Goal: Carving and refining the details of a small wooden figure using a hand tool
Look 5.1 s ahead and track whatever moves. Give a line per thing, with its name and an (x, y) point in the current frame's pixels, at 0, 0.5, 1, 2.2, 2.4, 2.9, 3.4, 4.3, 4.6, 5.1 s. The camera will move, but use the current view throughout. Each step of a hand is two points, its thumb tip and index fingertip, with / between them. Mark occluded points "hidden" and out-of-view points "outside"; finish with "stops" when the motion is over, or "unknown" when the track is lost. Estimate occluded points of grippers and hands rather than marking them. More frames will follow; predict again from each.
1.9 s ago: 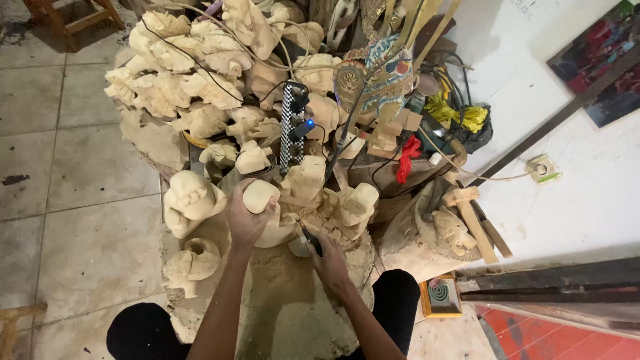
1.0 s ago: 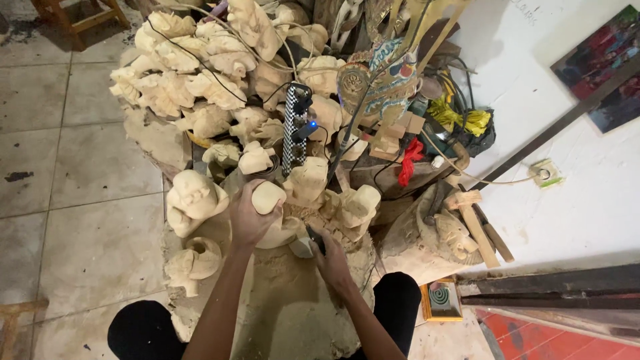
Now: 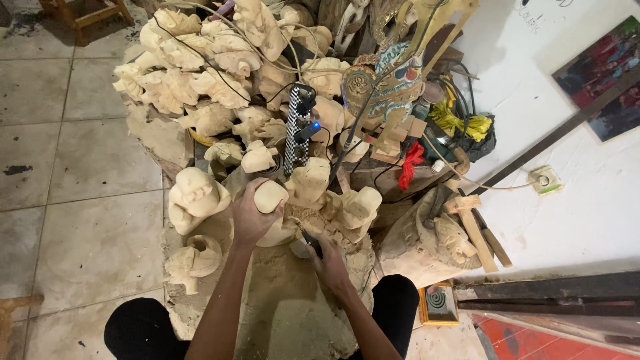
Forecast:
pale carved wooden figurine: (273, 214) (273, 214) (279, 217) (279, 224) stops
black-handled carving knife: (312, 243) (321, 236) (312, 236) (309, 236) (309, 236) (308, 236) (304, 231) (306, 225) (304, 220) (301, 222)
left hand: (282, 202)/(266, 179) (284, 203)/(267, 179) (286, 209)/(259, 179) (282, 191)/(277, 177) stops
right hand: (307, 243)/(308, 234) (317, 240)/(318, 226) (309, 243)/(306, 226) (304, 238)/(302, 229) (304, 240)/(303, 230) (301, 240)/(298, 229) (302, 230)/(294, 222) (308, 226)/(300, 215) (305, 223)/(296, 213) (300, 224)/(295, 220)

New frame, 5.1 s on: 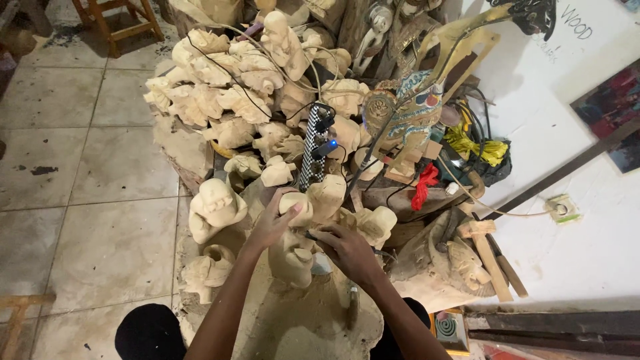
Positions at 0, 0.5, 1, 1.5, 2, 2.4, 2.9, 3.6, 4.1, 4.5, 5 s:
left hand: (300, 204)/(298, 192) (299, 203)/(298, 193) (300, 205)/(300, 194) (298, 197)/(300, 189) (296, 197)/(300, 189) (300, 200)/(299, 185) (298, 202)/(299, 191) (294, 195)/(296, 188) (289, 195)/(295, 187) (290, 195)/(282, 180) (287, 194)/(293, 187)
right hand: (316, 240)/(311, 236) (317, 239)/(311, 233) (318, 241)/(312, 234) (316, 243)/(311, 234) (314, 244)/(310, 234) (314, 240)/(313, 232) (312, 242)/(312, 236) (313, 245)/(309, 238) (310, 250)/(308, 240) (309, 252)/(305, 240) (311, 245)/(310, 240)

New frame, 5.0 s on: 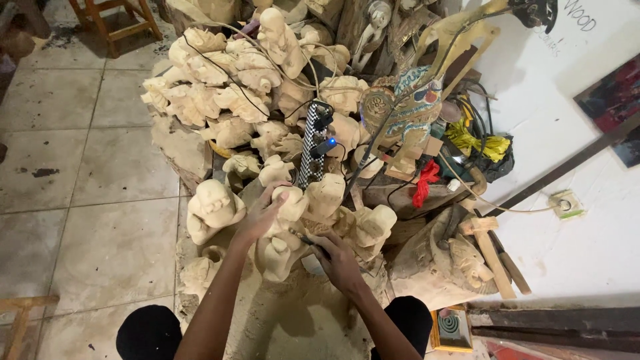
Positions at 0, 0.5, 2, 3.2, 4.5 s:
left hand: (285, 194)/(292, 186) (285, 192)/(292, 183) (283, 203)/(282, 196) stops

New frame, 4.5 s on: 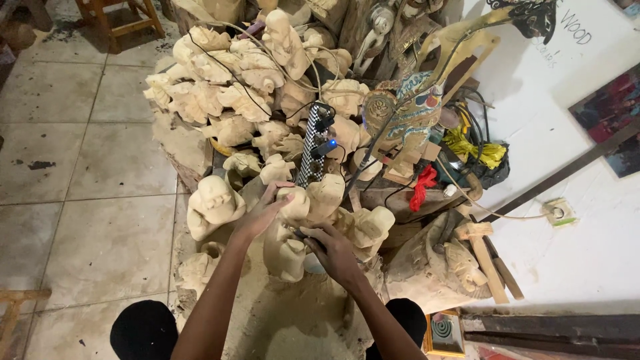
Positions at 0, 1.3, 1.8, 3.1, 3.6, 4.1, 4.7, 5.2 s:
pale carved wooden figurine: (286, 235) (287, 226) (289, 226) (288, 226) (285, 223) (283, 219) (283, 220) (282, 224)
black-handled carving knife: (305, 237) (303, 231) (302, 224) (309, 225) (316, 232) (315, 235) (315, 235) (324, 237)
left hand: (282, 201)/(282, 194) (296, 239)/(278, 195) (291, 229)/(277, 200) (287, 224)/(278, 200) (281, 214)/(276, 195) (277, 209)/(270, 195) (296, 248)/(279, 213) (276, 243)/(275, 206)
right hand: (305, 237)/(301, 230) (305, 231)/(299, 223) (301, 225)/(294, 215) (311, 227)/(306, 217) (315, 234)/(311, 224) (313, 238)/(314, 231) (313, 234)/(309, 225) (322, 235)/(317, 226)

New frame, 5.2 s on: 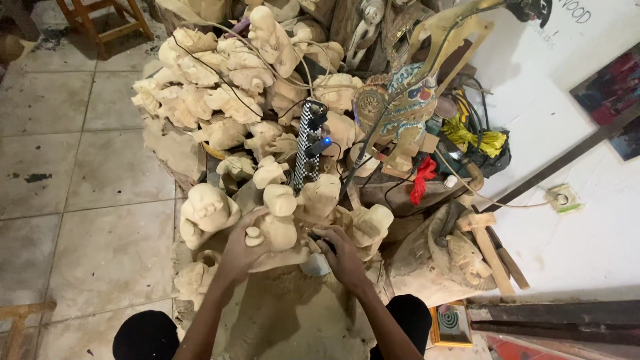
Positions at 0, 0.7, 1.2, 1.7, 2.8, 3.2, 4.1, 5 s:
pale carved wooden figurine: (276, 230) (272, 220) (278, 219) (275, 226) (269, 218) (272, 233) stops
black-handled carving knife: (320, 240) (313, 249) (311, 250) (306, 261) (310, 260) (318, 249) (317, 251) (318, 256)
left hand: (271, 249)/(268, 212) (271, 241)/(263, 204) (269, 232)/(270, 194) (290, 229)/(271, 193) (291, 220)/(264, 184) (289, 235)/(271, 195) (285, 242)/(276, 203) (280, 244)/(273, 206)
right hand: (318, 239)/(313, 229) (309, 249)/(307, 246) (309, 251)/(307, 247) (304, 260)/(302, 256) (306, 263)/(304, 261) (313, 252)/(310, 244) (315, 250)/(315, 247) (313, 256)/(313, 250)

